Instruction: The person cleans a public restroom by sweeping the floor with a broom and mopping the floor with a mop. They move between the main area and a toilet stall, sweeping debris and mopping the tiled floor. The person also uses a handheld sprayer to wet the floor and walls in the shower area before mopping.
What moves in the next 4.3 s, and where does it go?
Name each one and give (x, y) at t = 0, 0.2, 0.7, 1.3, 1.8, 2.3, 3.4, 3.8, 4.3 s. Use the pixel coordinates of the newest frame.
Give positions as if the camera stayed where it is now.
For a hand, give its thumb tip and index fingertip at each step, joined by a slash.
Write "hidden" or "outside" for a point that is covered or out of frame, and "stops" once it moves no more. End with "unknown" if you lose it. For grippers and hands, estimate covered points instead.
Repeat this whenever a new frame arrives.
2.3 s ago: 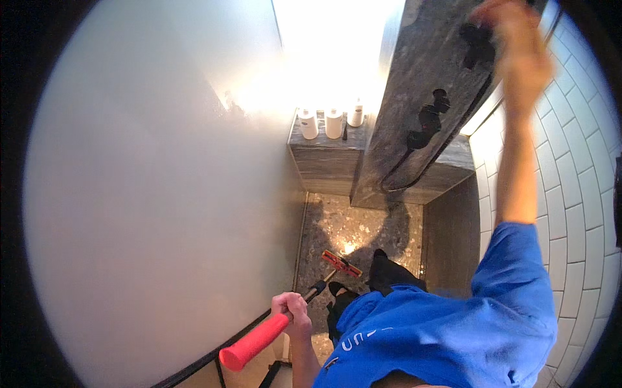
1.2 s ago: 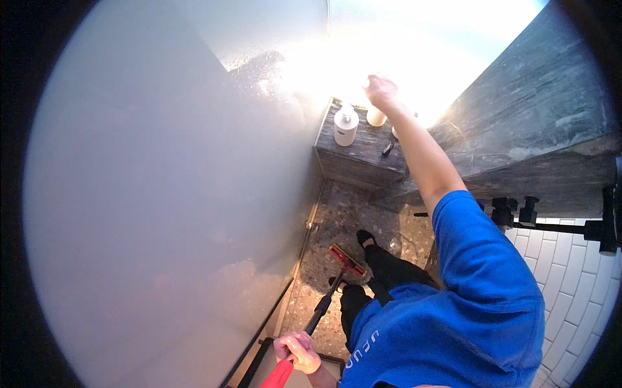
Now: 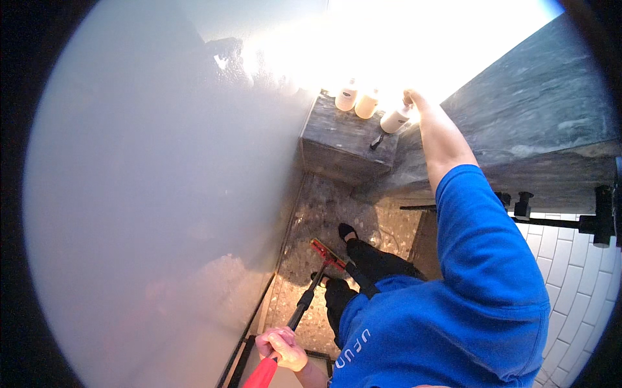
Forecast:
red and yellow sponge mop: (305, 301) (301, 302) (306, 300) (300, 317) (292, 345) (306, 346) outside outside (377, 351)
left hand: (268, 331)/(277, 339) (261, 335)/(271, 342) (266, 334)/(276, 340) (262, 349)/(271, 353) outside outside outside outside outside
right hand: (400, 90)/(404, 87) (401, 92)/(405, 87) (396, 89)/(400, 79) (320, 273)/(300, 263) (300, 324)/(293, 318) (309, 332)/(302, 325) (308, 384)/(305, 382) (336, 378)/(332, 376) (368, 330)/(369, 325)

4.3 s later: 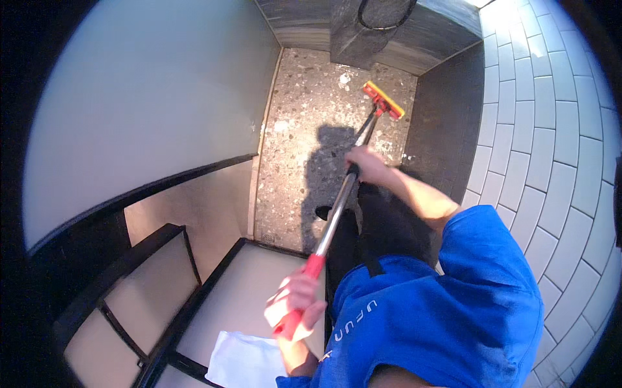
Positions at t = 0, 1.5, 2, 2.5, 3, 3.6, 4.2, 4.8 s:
red and yellow sponge mop: (351, 177) (225, 310) (261, 340) (313, 296) (254, 348) (297, 330) (223, 331) (254, 288)
left hand: (324, 304)/(312, 307) outside outside (265, 367)/(272, 365) outside (240, 381)/(248, 383) outside (302, 360)/(313, 352)
right hand: (351, 175)/(350, 168) (262, 286)/(254, 284) (311, 311)/(306, 312) (365, 253)/(366, 254) (291, 308)/(288, 302) (343, 294)/(343, 293) (261, 297)/(262, 300) (271, 250)/(267, 255)

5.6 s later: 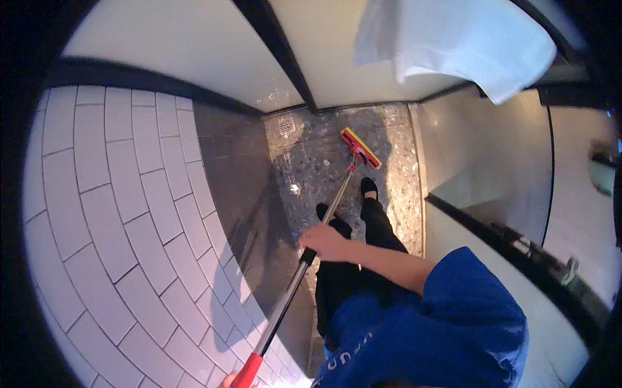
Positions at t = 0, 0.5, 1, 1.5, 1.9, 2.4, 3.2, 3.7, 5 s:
red and yellow sponge mop: (307, 257) (344, 254) (362, 240) (371, 227) (359, 237) (357, 243) (376, 272) (360, 300) outside
left hand: outside/(224, 383) outside outside (360, 352)/(359, 360) (360, 343)/(358, 351) (364, 337)/(361, 345) (352, 295)/(349, 303) (400, 335)/(396, 343) outside
right hand: (312, 250)/(306, 246) (359, 186)/(362, 178) (367, 148)/(371, 151) (378, 140)/(382, 142) (362, 172)/(366, 174) (357, 153)/(362, 151) (372, 222)/(375, 226) (357, 308)/(362, 309) (352, 363)/(350, 358)

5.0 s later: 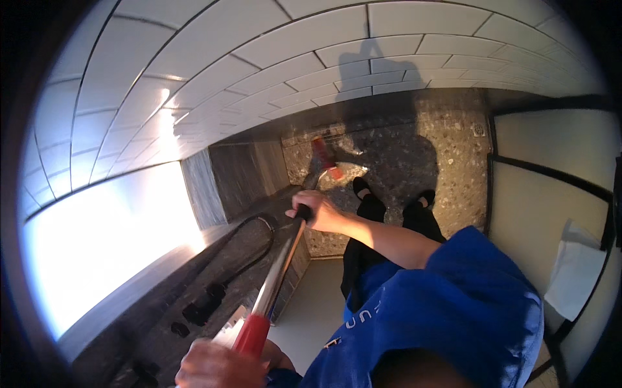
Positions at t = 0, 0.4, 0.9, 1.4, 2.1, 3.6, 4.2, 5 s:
red and yellow sponge mop: (301, 215) (410, 158) (534, 177) (323, 276) (353, 300) (421, 324) (392, 320) (533, 292)
left hand: outside/(255, 387) (533, 185)/(535, 174) unknown
right hand: (295, 210)/(304, 206) (373, 158)/(375, 159) (499, 161)/(499, 166) (345, 242)/(336, 242) (384, 277)/(378, 284) (433, 287)/(428, 291) (390, 277)/(387, 281) (527, 245)/(525, 252)

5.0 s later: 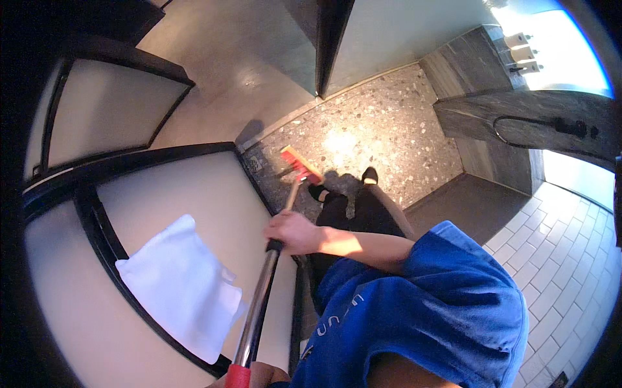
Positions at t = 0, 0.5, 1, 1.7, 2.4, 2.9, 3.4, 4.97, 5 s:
red and yellow sponge mop: (273, 248) (375, 193) (273, 259) (268, 226) (212, 128) (210, 194) (187, 171) (386, 351) (388, 351)
black-framed frosted glass door: (136, 252) (136, 252) (136, 252) (136, 252) (136, 252) (136, 252) (136, 252) (169, 292) (163, 293)
left hand: outside (355, 295)/(337, 298) outside (155, 212)/(172, 227) (171, 259)/(175, 265) (179, 335)/(185, 340) (190, 321)/(198, 326) (462, 387)/(471, 372) (465, 386)/(472, 370)
right hand: (281, 245)/(274, 237) (370, 186)/(375, 181) (288, 253)/(277, 247) (298, 244)/(294, 235) (254, 126)/(241, 121) (251, 192)/(242, 186) (228, 160)/(214, 162) (260, 332)/(258, 332) (257, 331)/(255, 331)

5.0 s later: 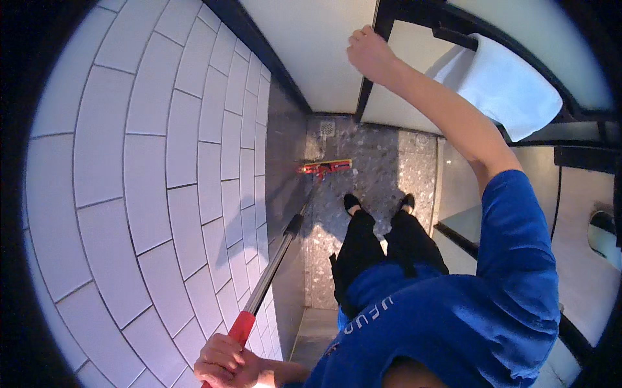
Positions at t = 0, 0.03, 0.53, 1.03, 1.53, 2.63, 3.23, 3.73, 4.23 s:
red and yellow sponge mop: (293, 228) (291, 231) (298, 273) (313, 291) (304, 246) (320, 229) (378, 244) (333, 246) (342, 214)
black-framed frosted glass door: (486, 48) (488, 42) (493, 59) (515, 197) stops
left hand: (205, 376)/(229, 376) (205, 378)/(230, 376) outside outside (280, 346)/(273, 349) (305, 336)/(304, 338) (335, 338)/(334, 340) (329, 344)/(329, 346) (322, 297)/(323, 300)
right hand: (362, 56)/(361, 53) (365, 54)/(364, 51) (367, 89)/(371, 85) (327, 279)/(313, 271) (314, 243)/(310, 239) (319, 256)/(316, 253) (380, 245)/(377, 239) (337, 245)/(332, 242) (334, 149)/(337, 141)

